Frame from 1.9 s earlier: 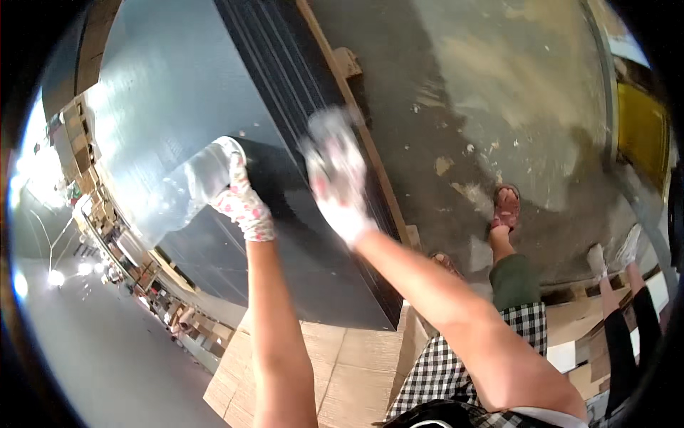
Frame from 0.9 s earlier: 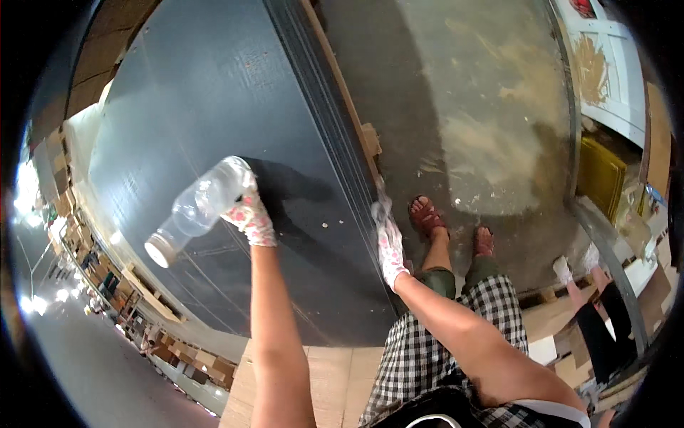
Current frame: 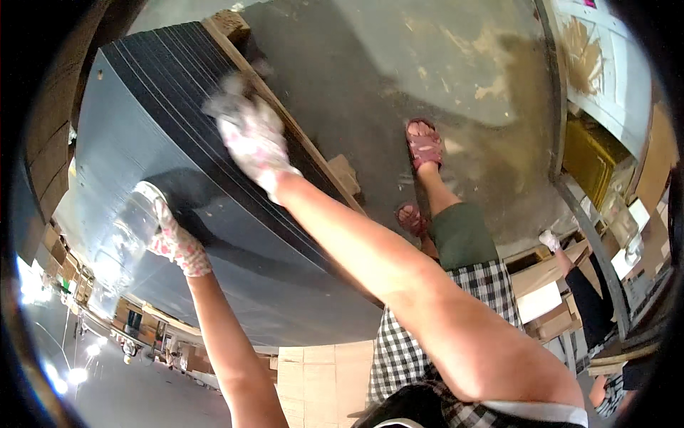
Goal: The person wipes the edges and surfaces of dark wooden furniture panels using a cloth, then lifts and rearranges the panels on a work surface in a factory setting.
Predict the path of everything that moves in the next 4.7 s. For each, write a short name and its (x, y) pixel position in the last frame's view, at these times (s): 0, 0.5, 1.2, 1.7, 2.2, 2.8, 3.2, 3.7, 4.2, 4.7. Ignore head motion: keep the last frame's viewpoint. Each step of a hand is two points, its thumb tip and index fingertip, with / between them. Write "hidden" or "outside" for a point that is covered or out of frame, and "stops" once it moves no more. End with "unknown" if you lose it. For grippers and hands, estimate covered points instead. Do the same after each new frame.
gray wiping cloth: (235, 102) (317, 151) (325, 196) (204, 105) (389, 258) (382, 223) (412, 237) (209, 215) (124, 252) (127, 254)
clear plastic bottle with white cap: (123, 244) (153, 276) (158, 273) (161, 261) (135, 240) (230, 323) (205, 337) (197, 315) (190, 321) (190, 321)
bunch of long dark wooden panels: (219, 241) (219, 241) (219, 241) (219, 241) (219, 241) (219, 241) (219, 241) (219, 241) (219, 241) (263, 217)
left hand: (162, 203)/(155, 200) (186, 241)/(168, 231) (195, 230)/(187, 223) (200, 203)/(172, 207) (176, 182)/(157, 182) (281, 267)/(225, 259) (231, 290)/(204, 291) (211, 283)/(205, 294) (269, 295)/(264, 303) (397, 289)/(410, 261)
right hand: (242, 137)/(257, 124) (294, 162)/(308, 161) (307, 219)/(313, 195) (201, 152)/(208, 106) (387, 246)/(379, 243) (395, 242)/(392, 222) (423, 242)/(419, 223) (218, 225)/(214, 198) (130, 245)/(101, 236) (117, 93)/(118, 55)

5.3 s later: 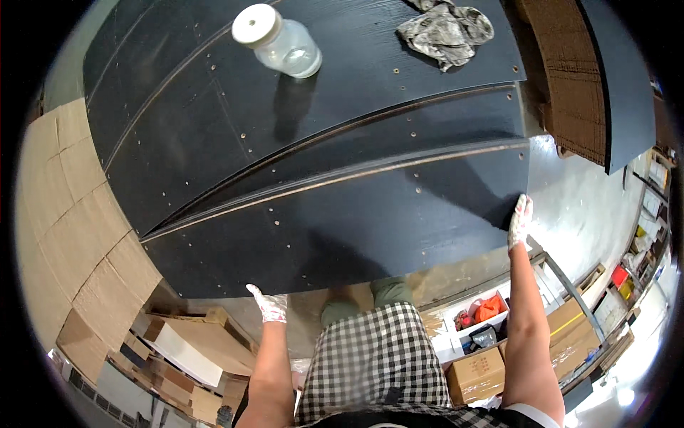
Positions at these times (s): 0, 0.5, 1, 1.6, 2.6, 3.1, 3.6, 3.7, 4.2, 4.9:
gray wiping cloth: (446, 32) (446, 32) (446, 32) (449, 27) (433, 160) (306, 205) (280, 213) (281, 206) (181, 255) (181, 257)
bunch of long dark wooden panels: (347, 225) (330, 236) (333, 243) (354, 240) (350, 248) (321, 254) (301, 255) (322, 242) (297, 248) (306, 240)
left hand: (245, 284)/(263, 270) (252, 287)/(258, 274) (270, 296)/(279, 284) (261, 300)/(277, 289) (263, 305)/(273, 290) (260, 305)/(276, 289) (291, 308)/(277, 295) (313, 297)/(294, 293) (309, 299)/(292, 300) (333, 301)/(325, 294)
right hand: (522, 195)/(523, 193) (361, 188)/(360, 161) (353, 202)/(354, 174) (447, 33)/(448, 3) (418, 163)/(425, 158) (290, 216)/(297, 195) (262, 225)/(273, 211) (263, 224)/(271, 207) (173, 258)/(181, 243) (173, 263)/(174, 247)

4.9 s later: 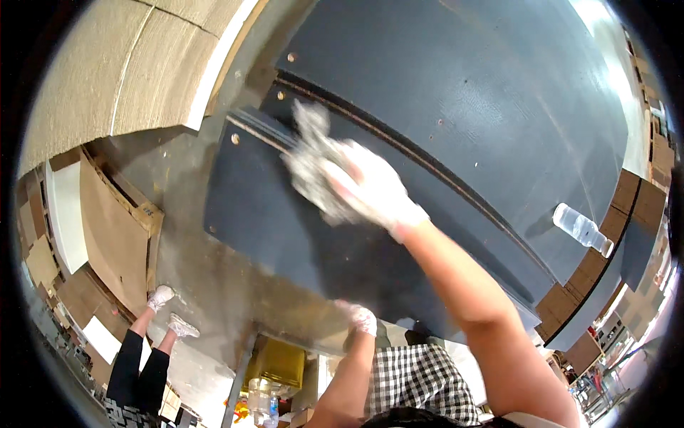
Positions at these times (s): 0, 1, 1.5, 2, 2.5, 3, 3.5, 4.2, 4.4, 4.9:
gray wiping cloth: (316, 166) (398, 216) (275, 130) (376, 202) (497, 289) (529, 319) (508, 301) (533, 320) (546, 319) (484, 279)
bunch of long dark wooden panels: (358, 248) (358, 255) (363, 251) (351, 253) (384, 289) (406, 307) (389, 306) (404, 309) (396, 307) (413, 284)
left hand: (347, 320)/(339, 307) (319, 289)/(318, 287) (314, 299)/(303, 289) (310, 299)/(307, 288) (279, 290)/(266, 289) (275, 276)/(287, 261) (262, 270)/(272, 256) (275, 273)/(290, 258) (265, 278)/(277, 261) (280, 284)/(293, 262)
right hand: (325, 169)/(329, 146) (407, 227)/(407, 202) (276, 129)/(283, 116) (386, 210)/(391, 184) (500, 295)/(501, 282) (533, 317)/(534, 313) (513, 306)/(515, 297) (539, 317)/(537, 313) (553, 313)/(554, 311) (490, 282)/(483, 258)

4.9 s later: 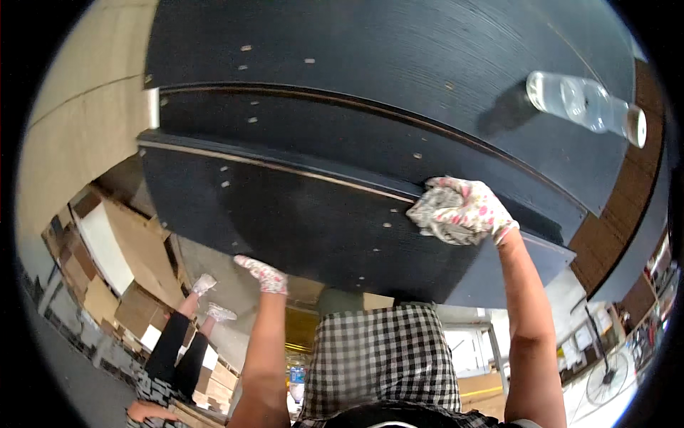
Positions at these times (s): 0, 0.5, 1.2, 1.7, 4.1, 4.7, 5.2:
gray wiping cloth: (440, 214) (473, 248) (488, 289) (459, 403) (372, 427) (386, 419) outside
bunch of long dark wooden panels: (353, 233) (334, 231) (340, 256) (322, 296) (336, 420) (335, 412) (353, 411)
left hand: (235, 254)/(255, 233) (280, 271)/(300, 245) (253, 331)/(277, 298) (296, 340)/(295, 347) outside outside outside/(320, 425)
right hand: (438, 217)/(435, 187) (460, 245)/(455, 226) (458, 285)/(453, 257) (407, 407)/(401, 377) outside/(368, 423) (382, 424)/(382, 419) outside

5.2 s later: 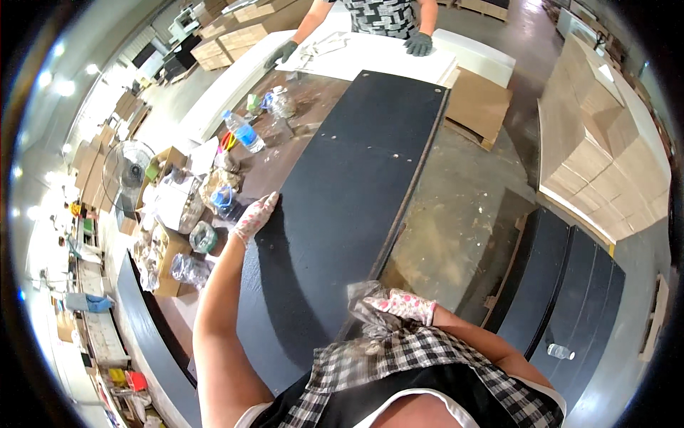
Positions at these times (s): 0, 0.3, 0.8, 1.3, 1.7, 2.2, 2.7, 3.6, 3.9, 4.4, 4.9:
gray wiping cloth: (370, 306) (366, 299) (380, 297) (344, 295) (412, 300) (502, 323) (469, 359) (473, 347) (466, 353) (506, 351) (500, 344)
bunch of long dark wooden panels: (310, 262) (308, 267) (285, 312) (308, 240) (291, 181) (310, 97) (310, 97) hidden hidden hidden hidden
bunch of long dark wooden panels: (531, 294) (531, 294) (531, 294) (531, 294) (531, 294) (531, 294) (531, 294) (513, 284) (508, 286) (492, 295) (494, 299)
left hand: (271, 197)/(271, 197) (275, 199)/(274, 191) (271, 182)/(273, 200) (261, 181)/(258, 183) (254, 122)/(257, 100) (463, 211)/(456, 211) (513, 230)/(511, 224) (535, 199)/(529, 195) (525, 199)/(520, 193) (502, 226)/(488, 233) (493, 245)/(484, 257)
right hand: (366, 307)/(357, 305) (356, 298)/(350, 297) (349, 296)/(346, 298) (324, 293)/(317, 294) (408, 301)/(411, 287) (498, 327)/(494, 320) (472, 358)/(474, 361) (475, 346)/(481, 360) (466, 349)/(474, 363) (506, 352)/(516, 355) (504, 340)/(508, 343)

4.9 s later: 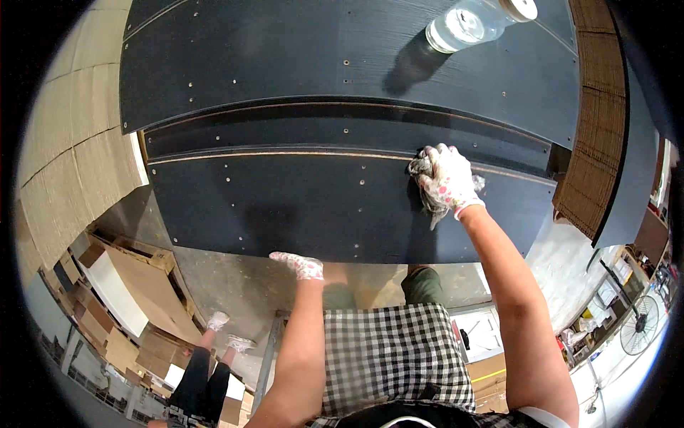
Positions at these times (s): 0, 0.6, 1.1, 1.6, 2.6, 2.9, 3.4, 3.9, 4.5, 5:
gray wiping cloth: (434, 186) (434, 189) (485, 229) (491, 221) (461, 238) (590, 248) (453, 215) (573, 204) (511, 207) (610, 61)
bunch of long dark wooden panels: (347, 205) (337, 210) (344, 207) (340, 192) (407, 228) (409, 221) (407, 212) (438, 200) (429, 191) (422, 194)
left hand: (267, 253)/(289, 230) (268, 255)/(288, 235) (293, 245)/(308, 216) (314, 238)/(314, 228) (298, 240)/(294, 205) (304, 242)/(297, 205) (299, 240)/(294, 201) (257, 241)/(257, 206) (258, 233)/(256, 201) (292, 240)/(284, 203)
right hand: (424, 173)/(428, 150) (420, 179)/(422, 161) (482, 208)/(493, 167) (483, 204)/(496, 165) (470, 234)/(485, 207) (631, 223)/(622, 196) (436, 243)/(451, 206) (583, 196)/(589, 185) (499, 215)/(523, 199) (612, 72)/(623, 67)

